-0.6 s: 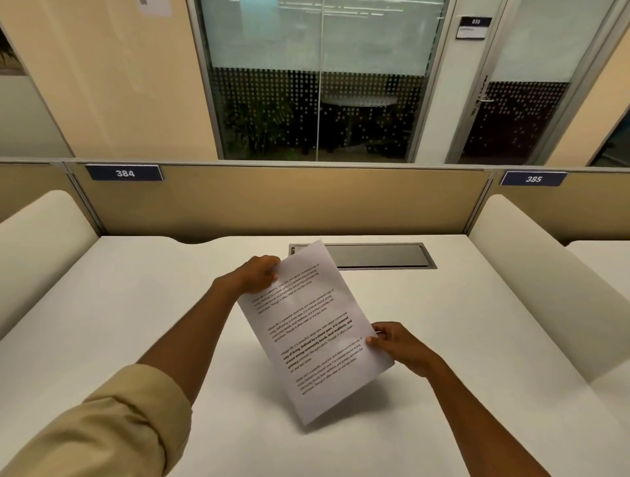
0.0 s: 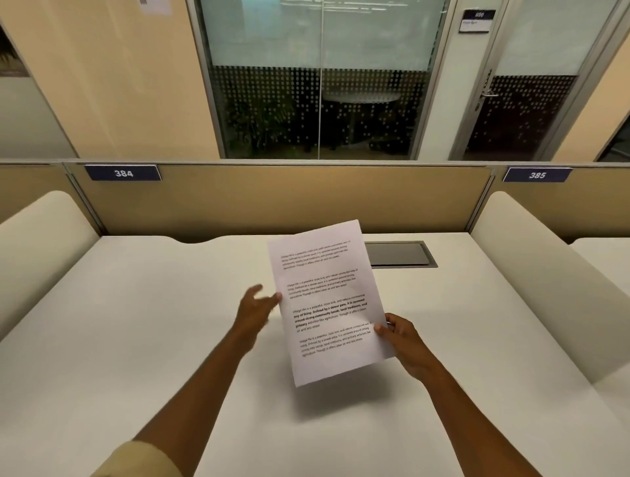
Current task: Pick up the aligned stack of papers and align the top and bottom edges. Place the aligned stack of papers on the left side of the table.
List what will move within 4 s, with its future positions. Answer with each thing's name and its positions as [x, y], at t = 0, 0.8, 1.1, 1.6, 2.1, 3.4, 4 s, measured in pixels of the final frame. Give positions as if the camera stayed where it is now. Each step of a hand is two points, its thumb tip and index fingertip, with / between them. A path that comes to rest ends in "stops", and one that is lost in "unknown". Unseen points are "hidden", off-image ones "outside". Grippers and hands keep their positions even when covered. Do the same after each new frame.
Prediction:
stack of printed white papers: [328, 301] [317, 306] [299, 305] [234, 297] [147, 285] [98, 264] [99, 265]
left hand: [280, 296]/[264, 288] [281, 340]/[281, 331] [262, 340]/[264, 332] [194, 333]/[196, 320] [103, 315]/[106, 299] [57, 283]/[63, 279] [54, 281]/[61, 281]
right hand: [374, 325]/[370, 320] [356, 329]/[352, 324] [337, 326]/[333, 322] [268, 317]/[274, 305] [172, 304]/[189, 283] [118, 277]/[127, 269] [112, 279]/[132, 275]

